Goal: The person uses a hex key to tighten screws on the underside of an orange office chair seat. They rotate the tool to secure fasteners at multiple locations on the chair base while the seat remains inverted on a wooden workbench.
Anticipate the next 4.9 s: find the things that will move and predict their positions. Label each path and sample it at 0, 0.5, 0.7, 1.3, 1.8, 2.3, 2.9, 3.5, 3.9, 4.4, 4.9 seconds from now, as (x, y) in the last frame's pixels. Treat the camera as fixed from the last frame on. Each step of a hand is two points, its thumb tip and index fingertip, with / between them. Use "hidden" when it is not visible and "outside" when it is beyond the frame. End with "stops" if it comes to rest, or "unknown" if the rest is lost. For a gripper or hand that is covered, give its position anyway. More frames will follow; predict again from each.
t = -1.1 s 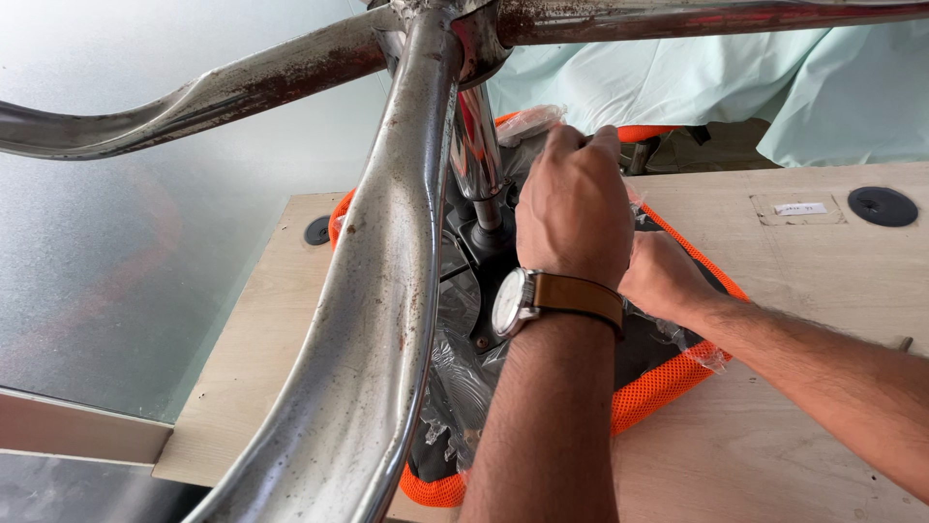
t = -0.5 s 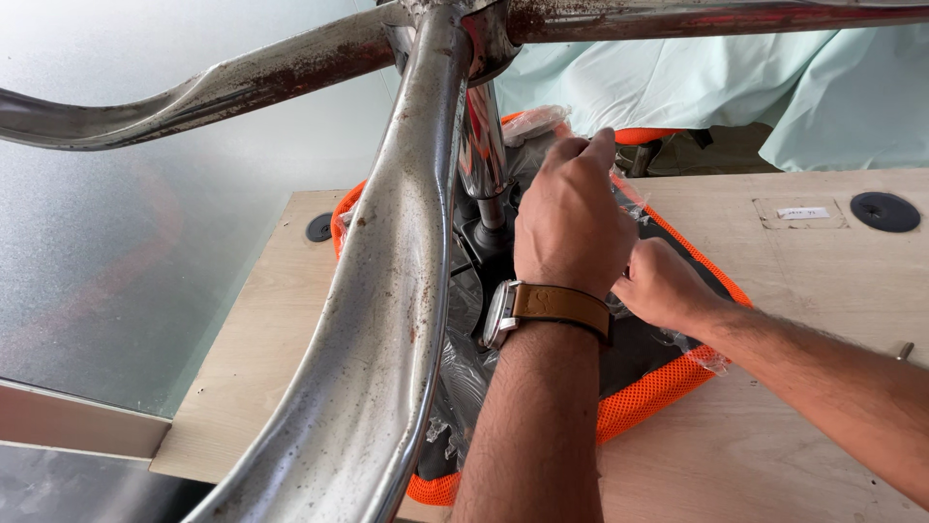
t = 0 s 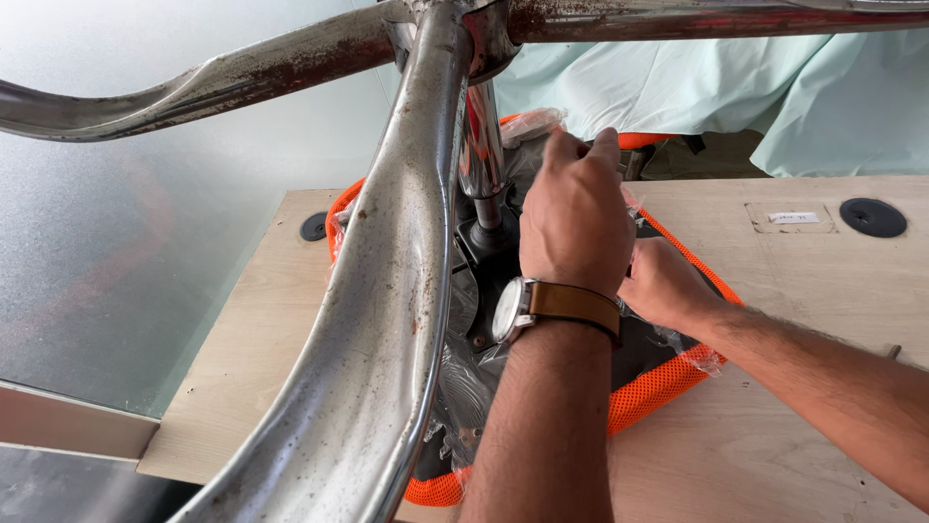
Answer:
metal hex key: hidden (628, 159) (595, 147) hidden hidden hidden hidden (585, 154) (577, 152) (602, 175) (604, 175)
left hand: (607, 181)/(603, 126) (645, 168)/(609, 134) (645, 164)/(611, 152) (605, 174)/(592, 120) (627, 166)/(592, 157) (613, 168)/(561, 114) (616, 173)/(613, 129) (634, 187)/(596, 168) (621, 184)/(590, 172) (619, 180)/(596, 150) (626, 177)/(565, 129)
right hand: (600, 276)/(621, 281) (598, 268)/(607, 264) (597, 268)/(608, 259) (597, 265)/(608, 252) (594, 264)/(605, 248) (599, 264)/(613, 266) (607, 264)/(615, 259) (603, 271)/(615, 264) (597, 273)/(616, 274) (597, 267)/(606, 267) (605, 273)/(617, 277)

